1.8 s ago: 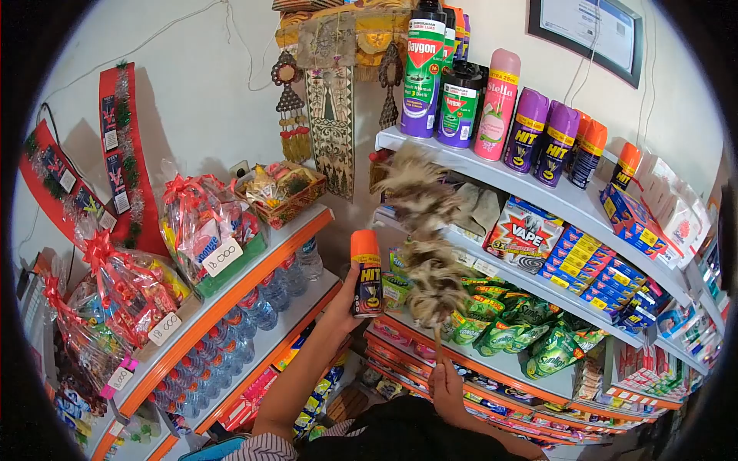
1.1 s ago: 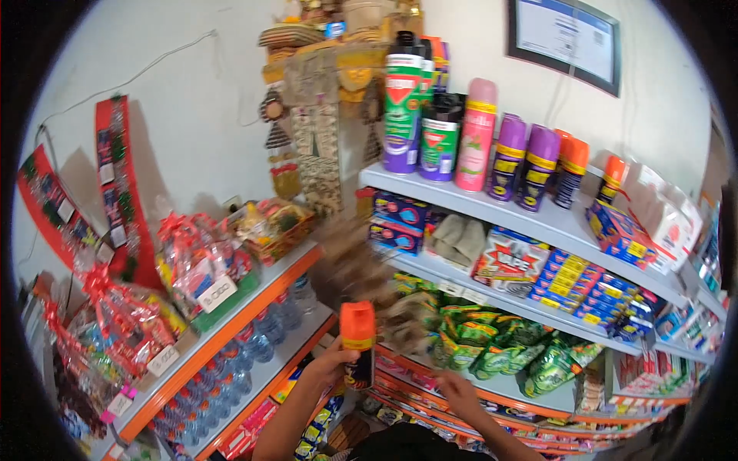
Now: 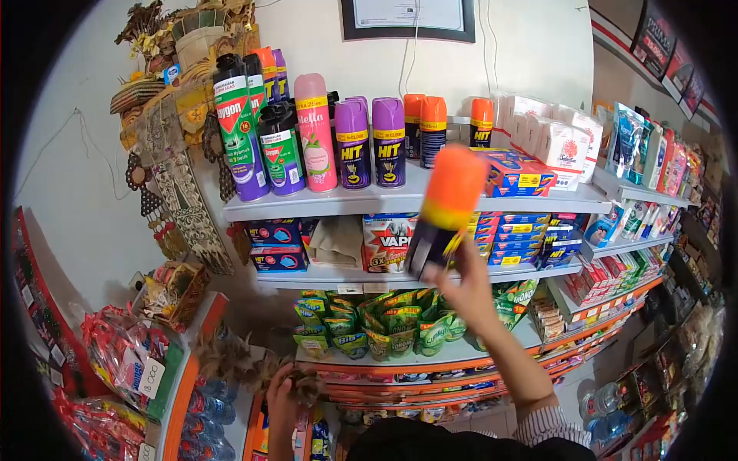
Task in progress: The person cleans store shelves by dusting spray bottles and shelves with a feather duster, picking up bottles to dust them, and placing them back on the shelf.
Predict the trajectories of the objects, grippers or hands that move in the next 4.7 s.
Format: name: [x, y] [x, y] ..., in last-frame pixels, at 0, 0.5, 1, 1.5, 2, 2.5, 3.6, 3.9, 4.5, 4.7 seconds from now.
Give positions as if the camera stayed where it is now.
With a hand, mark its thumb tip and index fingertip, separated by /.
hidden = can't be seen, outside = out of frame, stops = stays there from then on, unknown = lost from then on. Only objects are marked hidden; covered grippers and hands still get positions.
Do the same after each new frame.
brown feather duster: [256, 369] [242, 388] [241, 390] [241, 392] [240, 391] [246, 392] [241, 396] [241, 398] [242, 388] [245, 386]
orange-capped HIT spray can: [445, 214] [437, 139] [430, 141] stops
orange-capped HIT spray can: [432, 130] [432, 130] [432, 130] [432, 130] [432, 130] [432, 130] [432, 130] [440, 127] [478, 78] [479, 64]
left hand: [291, 377]/[293, 364] [264, 394]/[268, 382] [264, 395]/[264, 384] [263, 395]/[263, 385] [260, 395]/[261, 385] [266, 396]/[267, 386] [263, 400]/[264, 390] [265, 398]/[268, 391] [271, 398]/[271, 390] [272, 394]/[270, 384]
right hand: [417, 284]/[432, 247] [427, 172]/[450, 152] [420, 175]/[445, 153] [417, 175]/[441, 154] [418, 176]/[441, 155] [420, 169]/[439, 160] [466, 106]/[453, 80] [448, 124]/[432, 94] [479, 77]/[499, 48] [482, 64]/[509, 29]

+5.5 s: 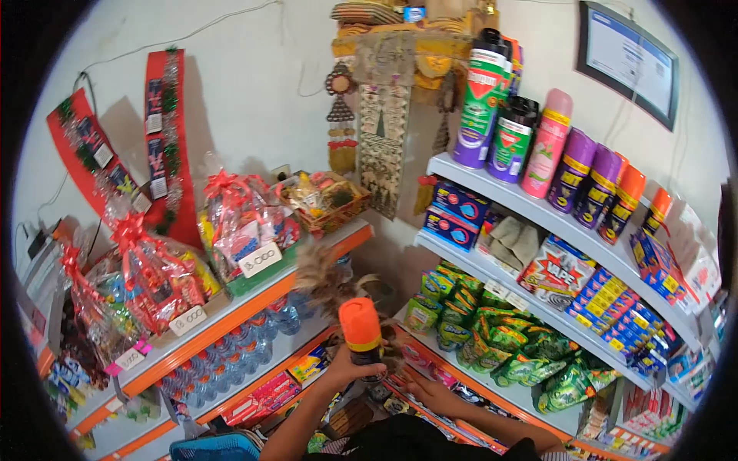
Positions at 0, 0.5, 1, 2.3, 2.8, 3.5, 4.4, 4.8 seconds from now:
brown feather duster: [344, 302] [366, 277] [412, 237] [428, 257] [478, 232] [437, 250] [388, 284] [365, 288]
orange-capped HIT spray can: [363, 337] [350, 318] [351, 319] [337, 312] [328, 300] [345, 307] [336, 303] [339, 306]
left hand: [385, 367]/[379, 338] [368, 338]/[343, 308] [362, 338]/[348, 314] [325, 306]/[344, 310] [315, 296]/[336, 295] [328, 300]/[347, 298] [321, 289]/[346, 296] [334, 288]/[359, 285]
right hand: [411, 385]/[407, 367] [467, 334]/[458, 323] [458, 344]/[452, 330] [432, 387]/[430, 374] [450, 375]/[437, 372] [433, 387]/[420, 388] [412, 403]/[402, 401] [419, 396]/[424, 394]

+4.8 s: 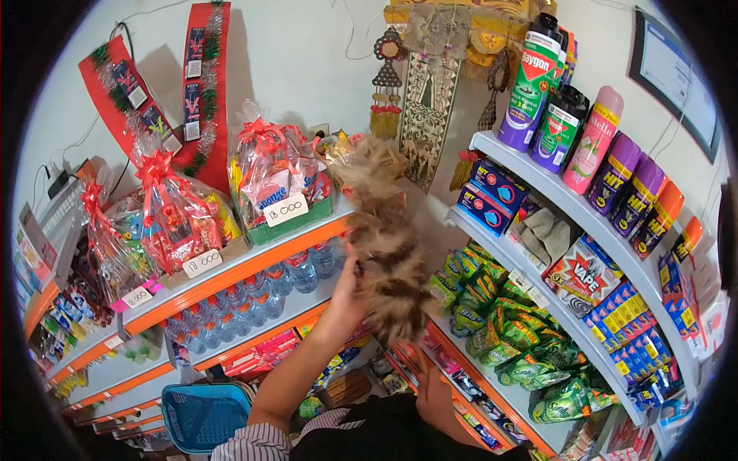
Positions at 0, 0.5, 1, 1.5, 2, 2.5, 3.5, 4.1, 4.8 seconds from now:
brown feather duster: [389, 254] [436, 236] [444, 215] [359, 262] [389, 277] [378, 264] [365, 271] [333, 258] [347, 251]
orange-capped HIT spray can: [359, 267] [378, 264] [373, 274] [405, 304] [427, 331] [489, 353] [721, 235] [679, 219] [670, 223]
left hand: [357, 247]/[383, 249] [373, 261]/[381, 249] [379, 297]/[370, 261] [409, 319]/[404, 299] [425, 354]/[421, 315] [410, 312]/[411, 284] [389, 292]/[388, 277] [357, 289]/[357, 278] [370, 281]/[368, 277]
right hand: [422, 376]/[427, 374] [450, 361]/[446, 360] [466, 340]/[468, 330] [425, 347]/[439, 324] [420, 342]/[450, 304] [486, 362]/[521, 338] unknown

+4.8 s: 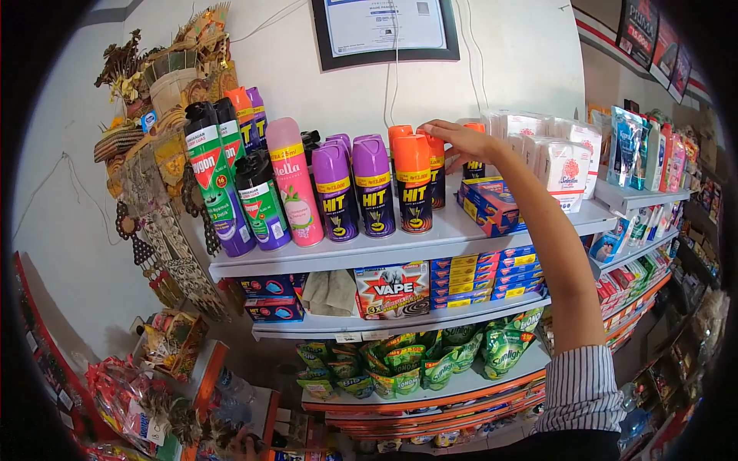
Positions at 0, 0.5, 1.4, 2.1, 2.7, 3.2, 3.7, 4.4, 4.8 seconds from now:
brown feather duster: [213, 429] [216, 430] [214, 430] [213, 432] [211, 435] [212, 442] [204, 454] [210, 460] [215, 453]
orange-capped HIT spray can: [434, 165] [415, 133] [412, 131] [409, 132] [408, 134] [407, 134] [396, 164] stops
orange-capped HIT spray can: [397, 152] [397, 152] [397, 152] [397, 152] [397, 152] [397, 152] [397, 152] [409, 129] [413, 81]
left hand: [247, 436]/[246, 432] [256, 438]/[248, 431] [263, 441]/[249, 434] [253, 440]/[242, 439] [247, 443]/[236, 441] [242, 449]/[238, 447] [238, 460]/[244, 460] outside [249, 459]/[242, 450]
right hand: [427, 126]/[422, 130] [412, 124]/[408, 132] [403, 126]/[396, 132] [399, 128]/[396, 133] [403, 129]/[397, 132] [405, 126]/[398, 130] [424, 118]/[386, 117] [422, 145]/[405, 128] [426, 85]/[423, 50]

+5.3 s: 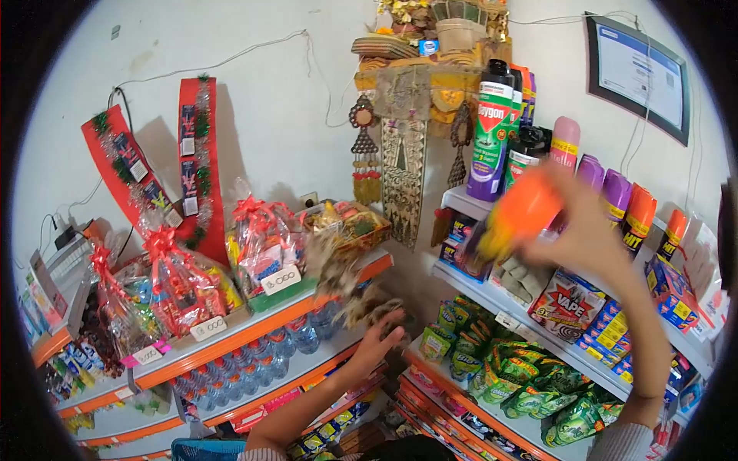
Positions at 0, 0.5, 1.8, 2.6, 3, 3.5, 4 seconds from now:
brown feather duster: [360, 300] [358, 280] [410, 291] [418, 271] [422, 269] [454, 278] [428, 291]
orange-capped HIT spray can: [511, 221] [407, 340] [386, 328] [386, 327] [385, 322] [380, 316] [370, 321]
left hand: [406, 337]/[402, 312] [428, 354]/[417, 329] [402, 329]/[384, 312] [387, 316]/[394, 322] [376, 305]/[394, 312] [363, 300]/[385, 304] [353, 301]/[375, 309]
right hand: [528, 236]/[539, 177] [434, 356]/[442, 314] [468, 377]/[464, 375] [464, 364]/[466, 352] [454, 369]/[454, 367] [444, 395]/[439, 393] [445, 397]/[440, 401]

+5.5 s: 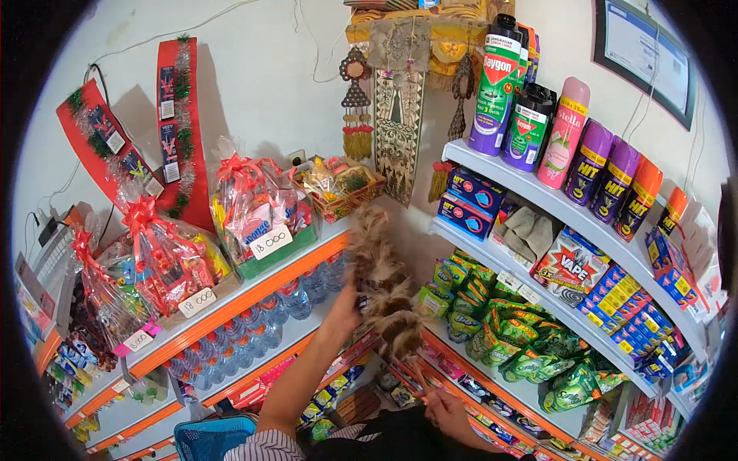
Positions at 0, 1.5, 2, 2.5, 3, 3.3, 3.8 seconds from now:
brown feather duster: [386, 294] [421, 264] [419, 274] [379, 271] [411, 292] [421, 294] [378, 299]
orange-capped HIT spray can: [361, 294] [370, 284] [381, 296] [415, 312] [448, 343] [479, 351] [672, 238]
left hand: [357, 264]/[377, 269] [360, 267]/[380, 280] [376, 286]/[392, 292] [418, 311]/[417, 308] [440, 331]/[449, 335] [443, 334]/[450, 331] [398, 323]/[400, 308]
right hand: [437, 391]/[422, 394] [445, 381]/[432, 383] [446, 370]/[438, 373] [439, 346]/[448, 325] [437, 360]/[458, 336] [472, 367]/[494, 344] [659, 255]/[682, 231]

